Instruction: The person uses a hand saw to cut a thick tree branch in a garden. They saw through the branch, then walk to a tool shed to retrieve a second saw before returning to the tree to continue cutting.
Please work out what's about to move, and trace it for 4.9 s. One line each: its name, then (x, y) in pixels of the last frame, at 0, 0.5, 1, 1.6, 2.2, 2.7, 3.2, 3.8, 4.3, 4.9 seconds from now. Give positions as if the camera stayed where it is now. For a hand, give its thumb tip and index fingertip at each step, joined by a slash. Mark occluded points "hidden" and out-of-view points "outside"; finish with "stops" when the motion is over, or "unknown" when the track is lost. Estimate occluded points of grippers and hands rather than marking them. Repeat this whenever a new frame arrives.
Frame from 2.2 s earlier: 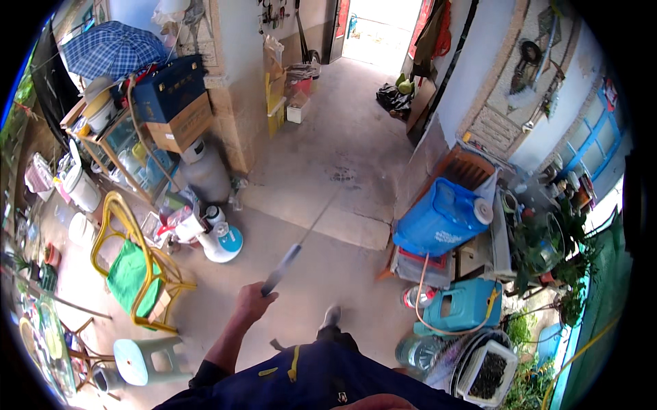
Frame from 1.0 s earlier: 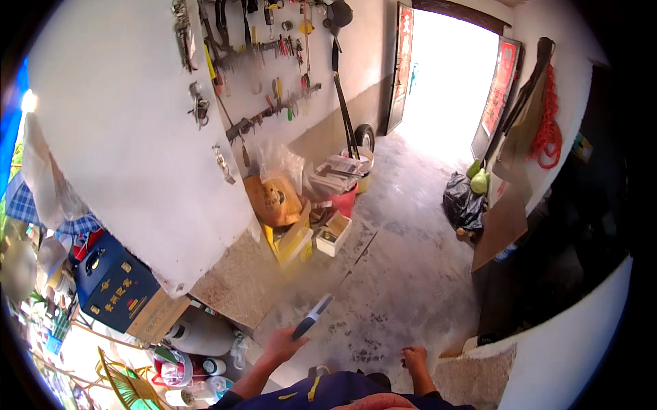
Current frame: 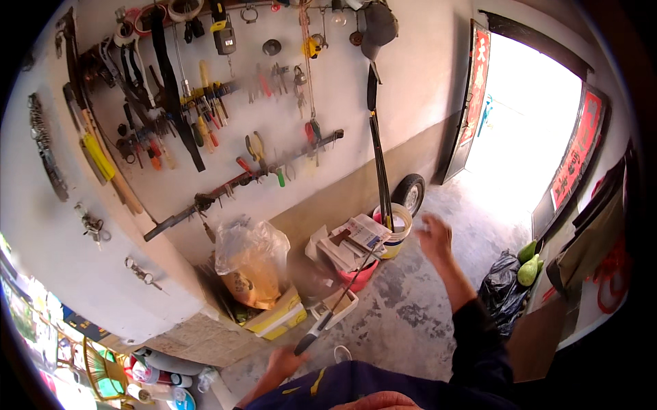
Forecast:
folding saw with curved blade: (322, 323) (317, 267) (296, 275) (295, 270) (307, 277) (281, 371) outside hidden hidden hidden
folding saw with straight blade: hidden hidden hidden hidden (331, 131) (290, 255) outside outside outside outside
left hand: (308, 354)/(299, 354) (311, 301)/(301, 298) (314, 299)/(308, 306) (323, 294)/(315, 307) (331, 300)/(325, 312) (322, 374)/(325, 384) outside outside unknown
right hand: (416, 232)/(421, 219) (351, 11)/(354, 1) outside outside (323, 112)/(318, 114) (268, 237)/(258, 230) (171, 383)/(168, 380) outside outside outside

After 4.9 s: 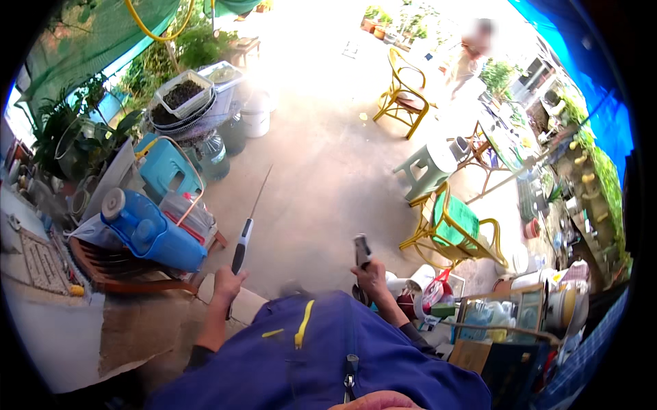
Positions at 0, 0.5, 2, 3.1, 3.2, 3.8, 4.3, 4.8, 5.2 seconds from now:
folding saw with curved blade: (246, 230) (290, 156) (290, 43) (288, 11) (287, 10) (278, 11) outside (264, 4) (250, 4)
folding saw with straight blade: (362, 261) (381, 202) (337, 43) (327, 18) (324, 13) outside outside outside outside
left hand: (246, 274)/(237, 279) (285, 182)/(276, 185) (290, 47)/(284, 50) (289, 13)/(285, 14) (288, 12)/(285, 13) (280, 12)/(278, 14) (275, 2)/(274, 2) (273, 4)/(273, 5) (258, 3)/(259, 3)
right hand: (352, 269)/(362, 266) (376, 206)/(384, 201) (334, 42)/(337, 42) (325, 17)/(328, 18) (322, 12)/(324, 13) outside outside outside outside

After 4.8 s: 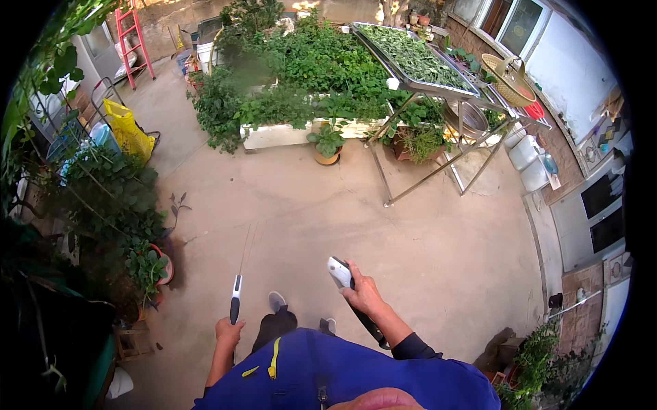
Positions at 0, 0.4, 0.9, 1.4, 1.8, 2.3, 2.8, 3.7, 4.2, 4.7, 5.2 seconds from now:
folding saw with curved blade: (237, 284) (203, 244) (180, 177) (160, 159) (154, 132) (144, 95) (142, 85) (138, 49) (149, 35) (147, 35) (159, 26)
folding saw with straight blade: (354, 297) (300, 231) (255, 161) (203, 99) (195, 89) (180, 76) (173, 58) (158, 41) (154, 38) (161, 31) (165, 24)
left hand: (243, 321)/(236, 328) (210, 275)/(204, 282) (181, 202)/(177, 210) (162, 174)/(158, 180) (152, 142)/(149, 150) (140, 105)/(137, 110) (139, 91)/(137, 96) (141, 53)/(139, 55) (149, 41)/(148, 41) (144, 40)/(144, 40) (151, 31)/(152, 31)
right hand: (343, 291)/(349, 260) (289, 224)/(296, 198) (250, 159)/(255, 136) (206, 104)/(208, 92) (192, 92)/(195, 81) (178, 77)/(182, 69) (171, 58)/(175, 52) (158, 35)/(161, 33) (158, 33)/(161, 31) (164, 31)/(164, 31) (168, 23)/(168, 25)

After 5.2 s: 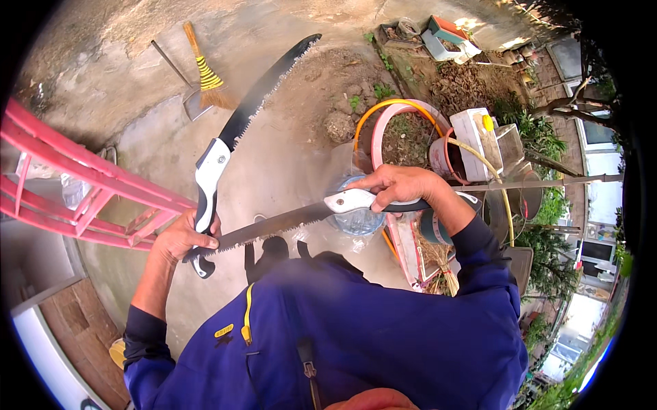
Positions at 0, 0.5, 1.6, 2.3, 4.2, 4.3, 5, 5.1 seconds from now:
folding saw with curved blade: (214, 162) (283, 27) outside (408, 6) (456, 37) (458, 37) (462, 45) (462, 45)
folding saw with straight blade: (343, 202) (354, 115) (379, 37) (434, 67) (506, 74) (506, 74) (487, 84) (485, 81)
rectangular orange and teal planter: (448, 31) (448, 31) (448, 31) (448, 31) (448, 31) (448, 31) (456, 41) (456, 39)
left hand: (217, 244)/(213, 228) (242, 86)/(243, 80) (388, 2)/(385, 1) (389, 8)/(382, 6) (449, 36)/(444, 31) (451, 36)/(446, 31) (448, 42)/(447, 36) (446, 35)/(447, 32)
right hand: (377, 211)/(347, 194) (365, 145)/(357, 125) (379, 38)/(374, 42) (425, 64)/(425, 67) (503, 66)/(503, 69) (503, 67)/(503, 70) (486, 80)/(487, 82) (485, 77)/(485, 79)

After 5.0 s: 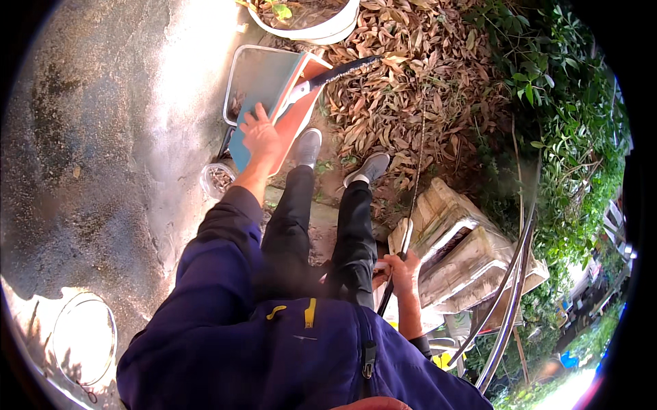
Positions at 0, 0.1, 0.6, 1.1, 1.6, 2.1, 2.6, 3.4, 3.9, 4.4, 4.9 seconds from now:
folding saw with curved blade: (300, 92) (300, 92) (300, 92) (300, 92) (271, 88) (295, 28) outside stops
folding saw with straight blade: (404, 234) (397, 229) (401, 215) (388, 223) (381, 224) (386, 224) (392, 225) (384, 217) (383, 216) (442, 172) (445, 169)
rectangular orange and teal planter: (277, 113) (269, 113) (242, 105) (248, 96) (248, 96) (248, 96) (248, 96) (237, 112) (239, 95) stops
left hand: (272, 131)/(258, 106) (252, 125)/(246, 102) (243, 119)/(226, 103) (269, 117)/(257, 100) (262, 113)/(253, 104) (298, 69)/(285, 62) (296, 27)/(284, 23) (209, 129)/(208, 128) (226, 112)/(203, 107) (432, 219)/(432, 211) (474, 232)/(461, 226)
right hand: (390, 256)/(393, 257) (383, 252)/(388, 253) (387, 239)/(393, 239) (376, 246)/(386, 249) (370, 247)/(377, 247) (375, 244)/(377, 247) (380, 248)/(386, 250) (374, 240)/(374, 243) (371, 240)/(380, 241) (422, 226)/(442, 212) (396, 296)/(423, 265)

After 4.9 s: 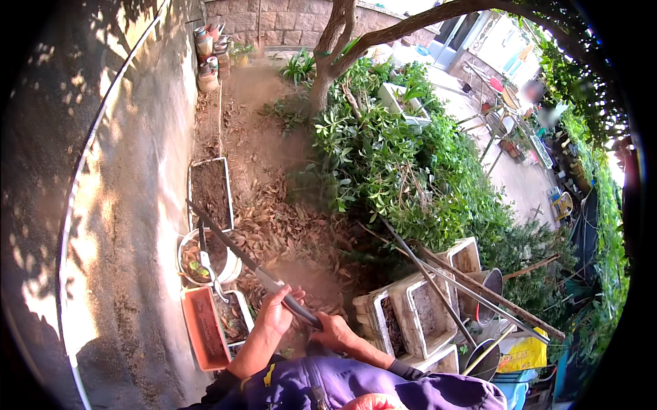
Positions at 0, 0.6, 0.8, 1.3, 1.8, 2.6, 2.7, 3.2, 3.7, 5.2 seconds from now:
folding saw with straight blade: (269, 282) (335, 226) (347, 214) (339, 177) (316, 116) (317, 89) (318, 90) (304, 83) (305, 86) (296, 90)
left hand: (285, 286)/(288, 289) (309, 255)/(310, 253) (221, 238)/(207, 228) (86, 215)/(64, 193) (84, 227)/(65, 214) (100, 150)/(91, 140) (100, 150)/(90, 139) (94, 158)/(83, 151) (138, 155)/(126, 154) (277, 75)/(279, 79)
right hand: (314, 335)/(310, 316) (358, 288)/(371, 285) (368, 276)/(380, 276) (355, 234)/(368, 235) (319, 159)/(322, 162) (315, 124)/(317, 126) (315, 125)/(317, 126) (303, 105)/(306, 105) (299, 105)/(303, 104) (265, 92)/(270, 90)

